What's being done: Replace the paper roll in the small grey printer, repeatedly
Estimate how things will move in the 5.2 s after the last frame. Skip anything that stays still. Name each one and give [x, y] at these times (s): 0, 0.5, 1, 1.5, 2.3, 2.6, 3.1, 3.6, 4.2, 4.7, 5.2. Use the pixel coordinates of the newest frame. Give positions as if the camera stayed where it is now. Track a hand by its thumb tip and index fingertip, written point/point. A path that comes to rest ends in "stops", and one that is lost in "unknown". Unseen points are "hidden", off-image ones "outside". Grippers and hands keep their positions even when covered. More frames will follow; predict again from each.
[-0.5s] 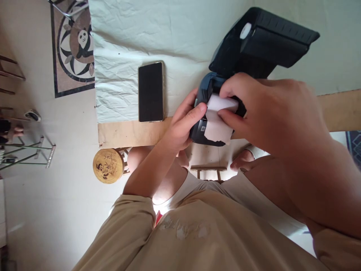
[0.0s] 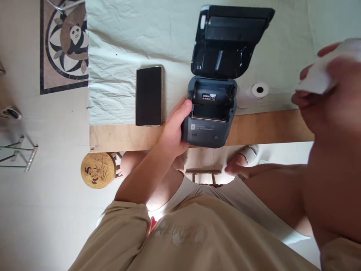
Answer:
small grey printer: [209, 111] [209, 110] [210, 111] [210, 111] [211, 112] [211, 112] [215, 114] [213, 115] [215, 114] [217, 114] [222, 117]
thin paper roll with wide black core: [261, 96] [295, 80] [301, 79] stops
white paper roll with narrow core: [253, 95] [253, 95] [250, 91] [260, 102] [252, 107] [263, 106] [228, 99] [222, 103] [219, 116] [221, 115] [223, 120]
left hand: [187, 98]/[204, 100] [188, 97]/[206, 97] [187, 97]/[207, 96] [186, 97]/[208, 96] [187, 97]/[208, 99] [192, 97]/[209, 99] [204, 101]/[212, 97] [203, 102]/[211, 99] [216, 125]/[200, 85] [215, 132]/[203, 84] [215, 135]/[204, 85]

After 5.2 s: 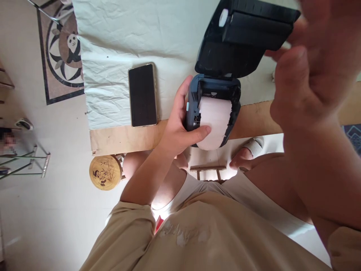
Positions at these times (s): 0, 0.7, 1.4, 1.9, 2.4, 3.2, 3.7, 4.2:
white paper roll with narrow core: [215, 113] [213, 131] [212, 134] [212, 134] [206, 136] [214, 105] [227, 108] [267, 87]
left hand: [208, 130]/[194, 78] [210, 131]/[191, 79] [196, 104]/[196, 80] [182, 93]/[200, 94] [184, 99]/[189, 112] [195, 97]/[210, 90] [192, 98]/[203, 98] [185, 92]/[204, 93]
right hand: [298, 49]/outside [233, 118]/[226, 110] [222, 119]/[224, 73] [230, 109]/[225, 73] [219, 130]/[226, 66] [228, 99]/[226, 93] [238, 111]/[235, 79] [246, 99]/[253, 85]

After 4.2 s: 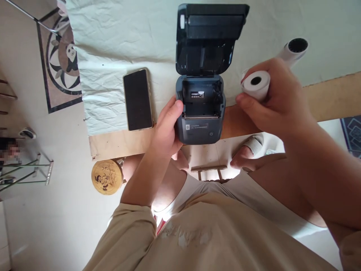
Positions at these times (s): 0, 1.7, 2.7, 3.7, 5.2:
thin paper roll with wide black core: [292, 53] [220, 93] [199, 112] [207, 122] [201, 136]
white paper roll with narrow core: [256, 86] [244, 86] stops
left hand: [175, 95]/[195, 95] [183, 100]/[195, 96] [196, 120]/[193, 100] [203, 132]/[190, 90] [176, 98]/[188, 106]
right hand: [236, 99]/[242, 84] [214, 103]/[219, 86] [201, 142]/[207, 137] unknown

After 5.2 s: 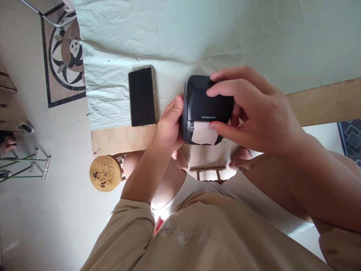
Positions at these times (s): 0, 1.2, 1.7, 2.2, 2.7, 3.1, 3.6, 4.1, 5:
thin paper roll with wide black core: [204, 133] hidden [309, 61] [294, 64] stops
white paper roll with narrow core: [248, 86] [248, 86] [248, 86] [248, 86] [254, 80] [262, 77] [210, 98] [206, 111] [208, 111]
left hand: [181, 95]/[192, 103] [185, 98]/[199, 100] [186, 99]/[199, 98] [189, 96]/[200, 98] [188, 97]/[201, 96] [189, 96]/[201, 96] [190, 99]/[200, 100] [193, 110]/[191, 81] [205, 125]/[191, 79]

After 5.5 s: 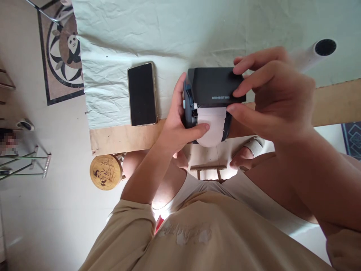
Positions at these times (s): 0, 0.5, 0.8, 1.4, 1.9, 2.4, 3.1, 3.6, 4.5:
white paper roll with narrow core: [212, 120] [214, 131] [214, 131] [213, 133] [214, 134] [215, 132] [213, 129] [217, 105] [304, 55]
left hand: [209, 131]/[186, 73] [213, 131]/[186, 69] [214, 128]/[188, 69] [201, 112]/[195, 71] [202, 114]/[195, 74] [182, 91]/[200, 91] [186, 91]/[204, 90] [197, 97]/[211, 89] [190, 91]/[200, 83]
right hand: [227, 111]/[234, 96] [230, 119]/[232, 112] [229, 113]/[229, 75] [222, 120]/[229, 75] [228, 117]/[230, 77] [239, 110]/[233, 68] [229, 120]/[248, 59] [260, 73]/[255, 77] [270, 70]/[279, 55]

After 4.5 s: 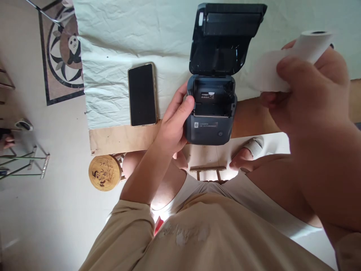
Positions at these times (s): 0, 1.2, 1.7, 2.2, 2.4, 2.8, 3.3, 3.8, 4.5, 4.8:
thin paper roll with wide black core: hidden [301, 62] [285, 70] [255, 86] [225, 101] [214, 103] [212, 111] [216, 114] [212, 137] [212, 139]
white paper roll with narrow core: [302, 57] [251, 80] stops
left hand: [190, 92]/[200, 84] [196, 97]/[203, 85] [196, 96]/[205, 84] [199, 97]/[205, 85] [197, 98]/[202, 85] [195, 98]/[203, 88] [207, 125]/[199, 85] [212, 130]/[191, 77] [203, 123]/[199, 87] [202, 122]/[201, 92]
right hand: [269, 71]/[278, 57] [280, 88]/[298, 44] unknown

